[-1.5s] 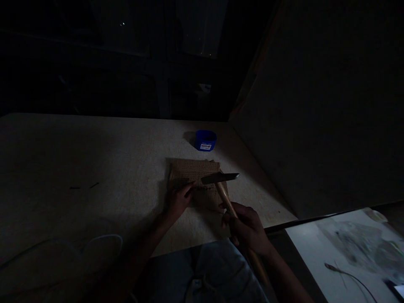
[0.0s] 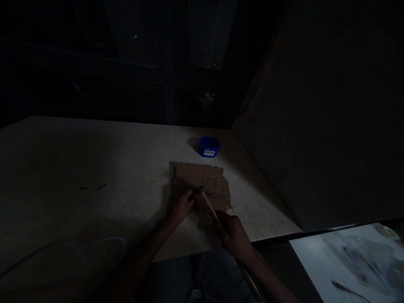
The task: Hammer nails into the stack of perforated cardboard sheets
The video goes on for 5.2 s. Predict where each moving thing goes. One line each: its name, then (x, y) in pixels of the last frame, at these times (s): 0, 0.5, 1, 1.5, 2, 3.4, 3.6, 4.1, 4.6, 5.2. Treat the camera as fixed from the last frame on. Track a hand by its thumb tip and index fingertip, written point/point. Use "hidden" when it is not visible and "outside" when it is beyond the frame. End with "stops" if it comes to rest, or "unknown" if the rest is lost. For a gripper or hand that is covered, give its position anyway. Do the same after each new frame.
hammer with wooden handle: (218, 221) (239, 217) (245, 220) (245, 221) (245, 222) (237, 219) (239, 218) (244, 210) (238, 199) (236, 200)
left hand: (193, 196)/(196, 194) (196, 195)/(200, 190) (204, 198)/(205, 190) (209, 194)/(212, 193) (210, 194)/(211, 193) unknown
right hand: (213, 223)/(207, 222) (233, 213)/(228, 211) (240, 210)/(235, 208) (239, 210)/(233, 208) (240, 212)/(233, 209) (232, 220)/(226, 222) (233, 219)/(227, 219) (238, 210)/(230, 206) (232, 191)/(226, 189) (229, 193)/(224, 191)

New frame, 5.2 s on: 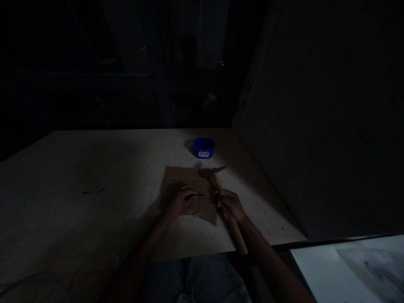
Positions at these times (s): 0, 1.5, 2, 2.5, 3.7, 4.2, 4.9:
small dark nail: (101, 190) (101, 190) (99, 193) (122, 185) (190, 192) stops
left hand: (196, 196)/(198, 196) (169, 195)/(169, 181) (99, 197)/(103, 191) (123, 186)/(126, 182) (186, 196)/(193, 194) (189, 197)/(192, 197) (188, 196)/(190, 195)
right hand: (218, 196)/(214, 194) (224, 197)/(220, 193) stops

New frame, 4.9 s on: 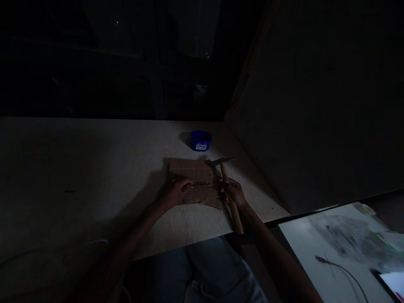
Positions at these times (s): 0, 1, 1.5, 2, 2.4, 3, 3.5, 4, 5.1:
hammer with wooden handle: (229, 190) (205, 180) (206, 178) (216, 178) (212, 180) stops
small dark nail: (193, 183) (185, 183) (185, 184) (186, 184) (186, 183) (186, 183) (186, 183) (187, 183) (197, 180)
left hand: (191, 187)/(193, 186) (185, 184)/(185, 183) (184, 186)/(187, 184) (185, 185)/(186, 185) (185, 186)/(187, 184) (185, 186)/(187, 184) (185, 185)/(186, 184) (185, 185)/(187, 184) (188, 180)/(191, 179)
right hand: (224, 183)/(221, 181) (194, 187)/(200, 177) (194, 182)/(201, 174) (205, 182)/(209, 174) (202, 185)/(207, 177) (202, 181)/(206, 174) (203, 183)/(207, 175) (205, 182)/(208, 175) (201, 180)/(204, 175)

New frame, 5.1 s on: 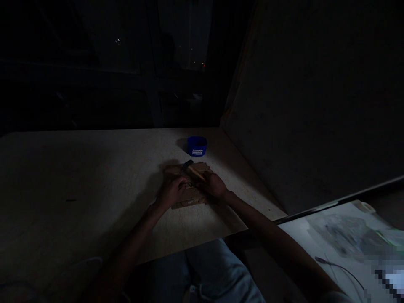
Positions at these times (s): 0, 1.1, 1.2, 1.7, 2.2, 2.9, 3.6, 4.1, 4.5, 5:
hammer with wooden handle: (207, 183) (210, 182) (210, 182) (213, 183) (207, 199) (217, 198) (234, 208) (238, 213) stops
left hand: (184, 185)/(187, 183) (187, 186)/(189, 185) (187, 186)/(189, 186) (187, 187)/(189, 184) (186, 188)/(187, 182) (187, 188)/(188, 183) (193, 187)/(193, 179) (116, 186)/(113, 179) (71, 207)/(75, 201) (77, 201)/(82, 200)
right hand: (197, 185)/(200, 179) (197, 181)/(203, 181) (197, 181)/(203, 182) (202, 175)/(203, 182) (201, 192)/(204, 205) (212, 190)/(212, 203) (235, 190)/(231, 198) (235, 192)/(235, 199) stops

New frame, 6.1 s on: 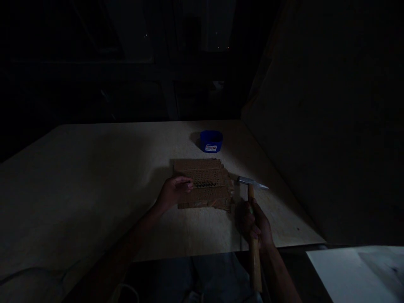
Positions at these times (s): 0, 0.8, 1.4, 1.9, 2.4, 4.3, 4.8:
hammer with wooden handle: (253, 223) (243, 217) (240, 217) (238, 219) (212, 211) (253, 235) (293, 244)
stack of perforated cardboard sheets: (202, 183) (199, 183) (199, 183) (200, 182) (200, 182) (201, 184) (232, 177)
left hand: (193, 184)/(191, 182) (194, 186)/(198, 186) (194, 188)/(199, 186) (194, 188)/(196, 181) (193, 189)/(196, 182) (186, 189)/(177, 177) (217, 186)/(208, 170)
right hand: (251, 199)/(250, 208) (238, 204)/(240, 210) (234, 203)/(237, 209) (234, 207)/(227, 218) (204, 204)/(207, 215) (258, 210)/(247, 220) (297, 231)/(277, 229)

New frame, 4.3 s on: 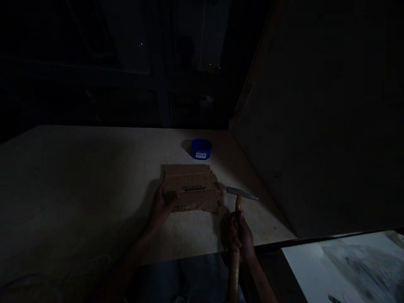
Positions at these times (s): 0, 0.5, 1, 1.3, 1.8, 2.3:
hammer with wooden handle: (237, 234) (269, 240) (266, 238) (230, 220) (207, 201) (208, 202)
stack of perforated cardboard sheets: (191, 189) (219, 183) (229, 182) (235, 181) stops
left hand: (177, 194)/(167, 182) (206, 191)/(197, 175) unknown
right hand: (241, 211)/(232, 221) (272, 227)/(257, 228) (263, 237)/(256, 223) (228, 223)/(221, 212) (201, 198)/(199, 192) (204, 195)/(201, 189)

